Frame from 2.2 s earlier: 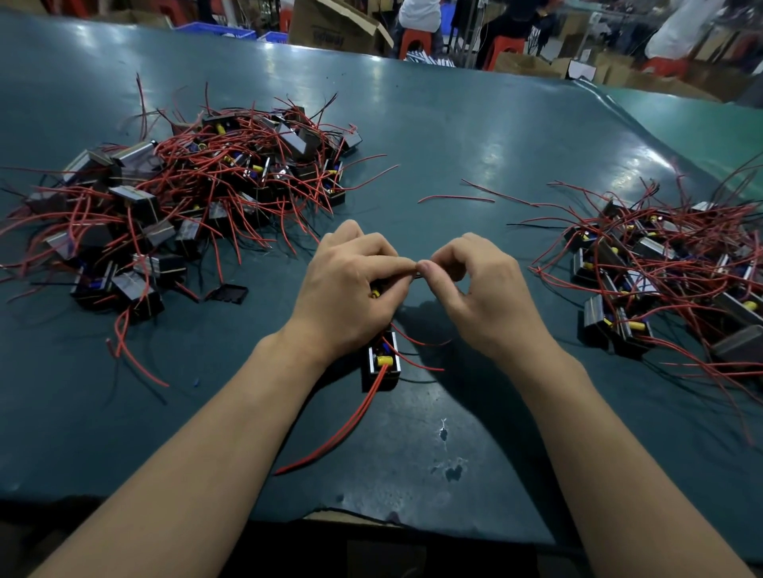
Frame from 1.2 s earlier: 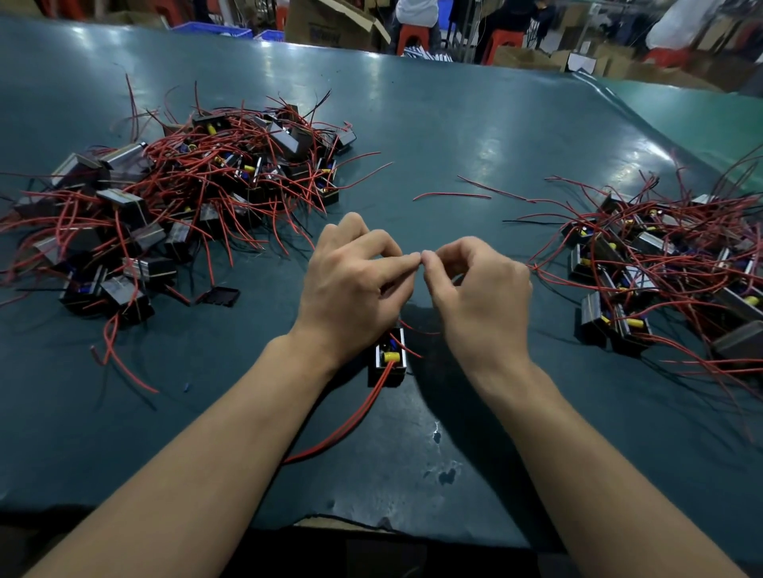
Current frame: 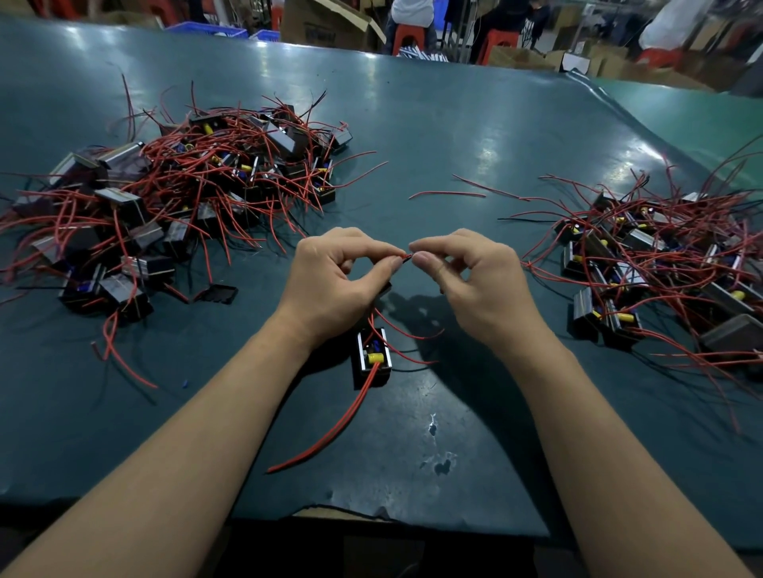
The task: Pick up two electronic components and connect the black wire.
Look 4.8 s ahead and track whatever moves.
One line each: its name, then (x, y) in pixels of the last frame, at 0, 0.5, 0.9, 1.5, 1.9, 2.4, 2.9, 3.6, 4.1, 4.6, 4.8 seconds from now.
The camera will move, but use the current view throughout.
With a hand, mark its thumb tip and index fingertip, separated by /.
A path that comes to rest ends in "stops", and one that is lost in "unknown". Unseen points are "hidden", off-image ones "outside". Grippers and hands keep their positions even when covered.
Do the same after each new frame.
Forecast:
black electronic module with red and black wires: hidden (383, 285) (391, 295) (391, 301) (388, 299) (392, 305) (389, 298) (382, 297) hidden hidden hidden
right hand: (415, 256)/(410, 249) (408, 259)/(412, 246) (413, 254)/(413, 256) (417, 250)/(411, 250) (416, 250)/(416, 254) (407, 260)/(407, 267) (401, 258)/(404, 255) (416, 253)/(413, 258) (416, 252)/(416, 256) (414, 255)/(416, 258) (413, 252)/(417, 262)

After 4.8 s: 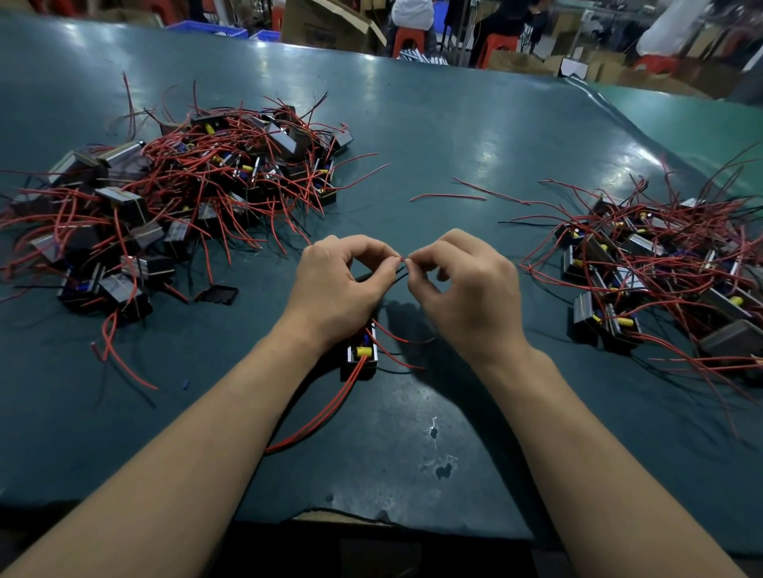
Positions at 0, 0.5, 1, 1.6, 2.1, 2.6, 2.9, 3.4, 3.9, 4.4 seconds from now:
black electronic module with red and black wires: (362, 350) (363, 352) (363, 349) (365, 353) (365, 351) (366, 352) (366, 355) (367, 360) (390, 324) (408, 305)
left hand: (396, 257)/(400, 259) (398, 258)/(402, 255) (392, 255)/(398, 256) (399, 260)/(403, 262) (395, 253)/(399, 255) (393, 256)/(398, 259) (399, 263)/(400, 267) (409, 269)/(413, 271) (346, 203)/(358, 206) (317, 201)/(334, 222)
right hand: (415, 254)/(419, 264) (413, 254)/(416, 265) (413, 269)/(416, 258) (417, 258)/(420, 257) (410, 248)/(416, 260) (417, 257)/(419, 254) (418, 257)/(418, 254) (420, 265)/(432, 280) (462, 235)/(459, 252) (375, 310)/(386, 286)

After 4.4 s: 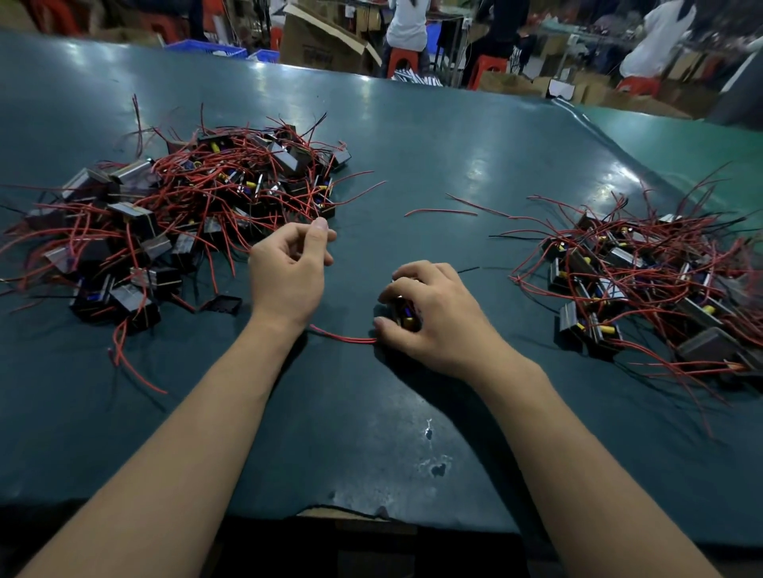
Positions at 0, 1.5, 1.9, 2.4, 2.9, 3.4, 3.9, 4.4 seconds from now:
black electronic module with grey side and wires: hidden hidden hidden hidden hidden hidden (310, 232) (357, 313)
left hand: (319, 216)/(334, 236) (242, 261)/(220, 250) (242, 253)/(238, 228) (276, 251)/(239, 196) (263, 245)/(237, 210) (245, 253)/(220, 228) (328, 226)/(303, 216) (381, 248)/(361, 226)
right hand: (373, 319)/(383, 297) (433, 265)/(433, 271) (431, 268)/(433, 275) (424, 273)/(430, 283) (426, 276)/(431, 287) (432, 275)/(439, 289) (432, 274)/(438, 284) (455, 291)/(422, 268)

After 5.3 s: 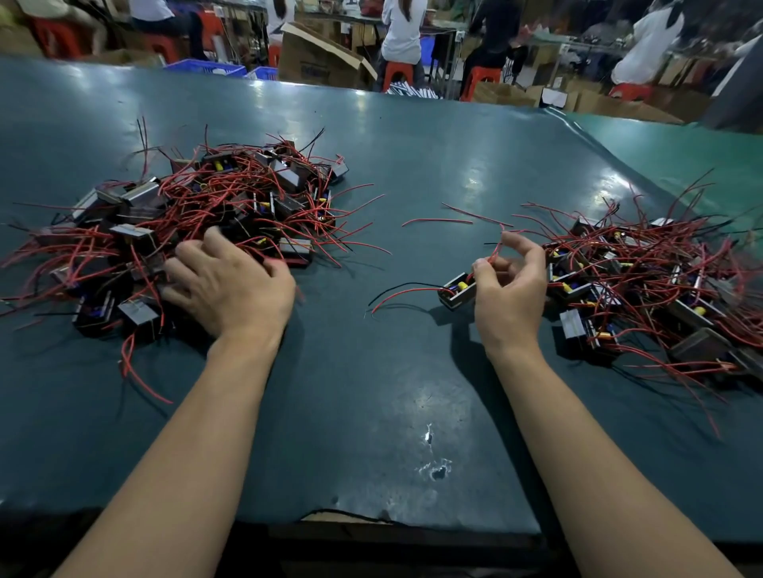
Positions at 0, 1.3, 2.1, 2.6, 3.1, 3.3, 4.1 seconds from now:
black electronic module with silver heat sink and wires: (459, 290) (442, 301) hidden hidden (434, 323) (424, 322) (423, 322)
black electronic module with yellow capacitor and wires: hidden (385, 295) (372, 323) (385, 332) (378, 340) (376, 345) (361, 345)
left hand: (267, 260)/(212, 241) (369, 306)/(376, 313) (375, 297)/(375, 260) (372, 274)/(360, 263) (373, 277)/(377, 280) (374, 285)/(372, 272) (369, 281)/(367, 281)
right hand: (482, 257)/(502, 235) (467, 264)/(473, 251) (415, 294)/(430, 297) (457, 253)/(471, 272) (430, 266)/(443, 289) (425, 280)/(429, 286) (431, 277)/(425, 268)

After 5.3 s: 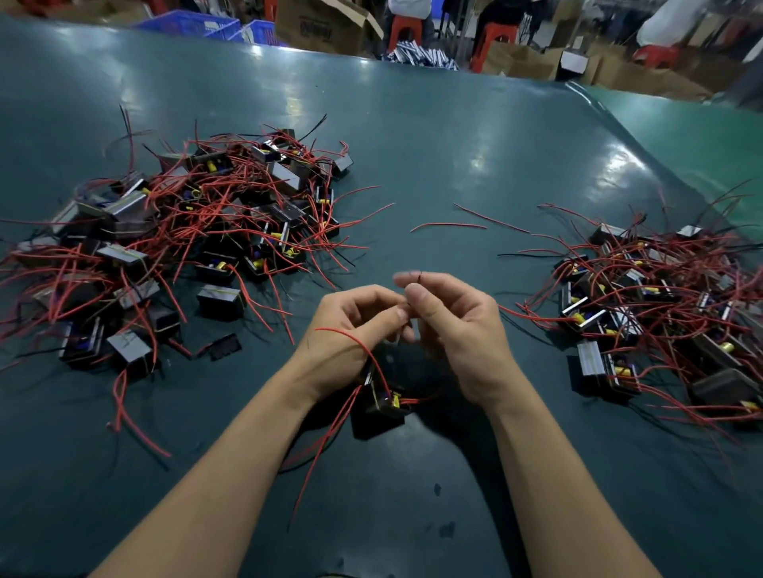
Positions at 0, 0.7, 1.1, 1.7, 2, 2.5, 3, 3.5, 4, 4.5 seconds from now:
black electronic module with silver heat sink and wires: (383, 403) (389, 397) (385, 393) (384, 386) (386, 387) (386, 389) (381, 383) (385, 388) (387, 393) (395, 397)
left hand: (407, 308)/(416, 315) (389, 292)/(389, 307) (403, 299)/(399, 316) (388, 294)/(381, 307) (392, 302)/(381, 316) (398, 310)/(389, 326) (392, 302)/(382, 320) (401, 311)/(389, 328) (402, 311)/(393, 326) (369, 290)/(378, 296)
right hand: (406, 288)/(398, 281) (414, 291)/(424, 295) (421, 282)/(429, 287) (418, 294)/(419, 296) (420, 292)/(420, 286) (417, 297)/(418, 316) (430, 303)/(425, 273) (428, 303)/(427, 310) (427, 294)/(427, 327) (468, 279)/(465, 326)

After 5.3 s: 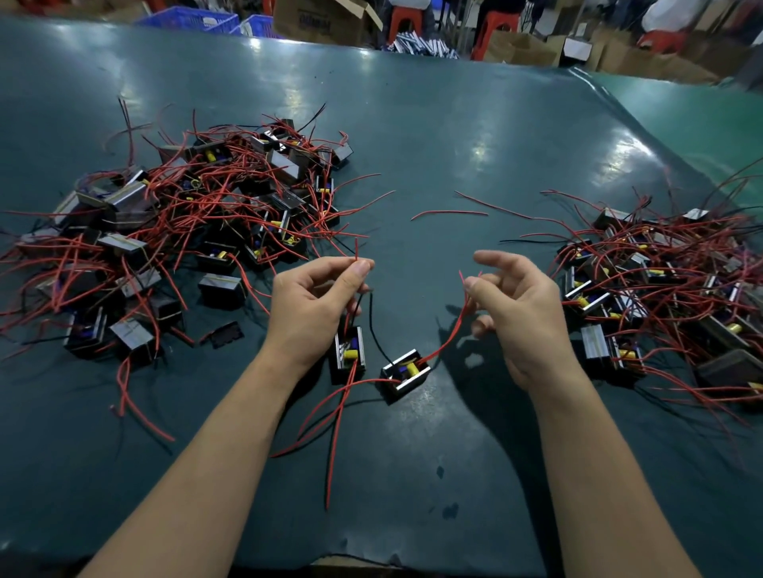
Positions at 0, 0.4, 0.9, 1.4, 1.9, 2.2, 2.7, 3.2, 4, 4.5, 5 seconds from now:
black electronic module with silver heat sink and wires: (407, 373) (402, 366) (397, 359) (394, 347) (405, 342) (398, 353) (389, 353) (388, 365) (383, 346) (383, 341) (376, 344)
black electronic module with yellow capacitor and wires: (348, 354) (343, 347) (344, 342) (354, 340) (364, 354) (361, 358) (355, 344) (357, 345) (344, 334) stops
left hand: (364, 266)/(369, 264) (355, 260)/(355, 254) (363, 261)/(361, 253) (379, 270)/(373, 265) (401, 292)/(399, 281) (389, 270)/(399, 271) (382, 269)/(389, 263) (388, 274)/(394, 281) (382, 268)/(389, 268) stops
right hand: (466, 280)/(472, 259) (355, 368)/(354, 358) (399, 302)/(391, 293) (403, 291)/(412, 288) (418, 275)/(407, 283) (407, 284)/(418, 283) (391, 304)/(421, 244) (394, 264)/(399, 274) (414, 259)/(413, 264) (408, 258)/(406, 254) (402, 260)/(404, 265)

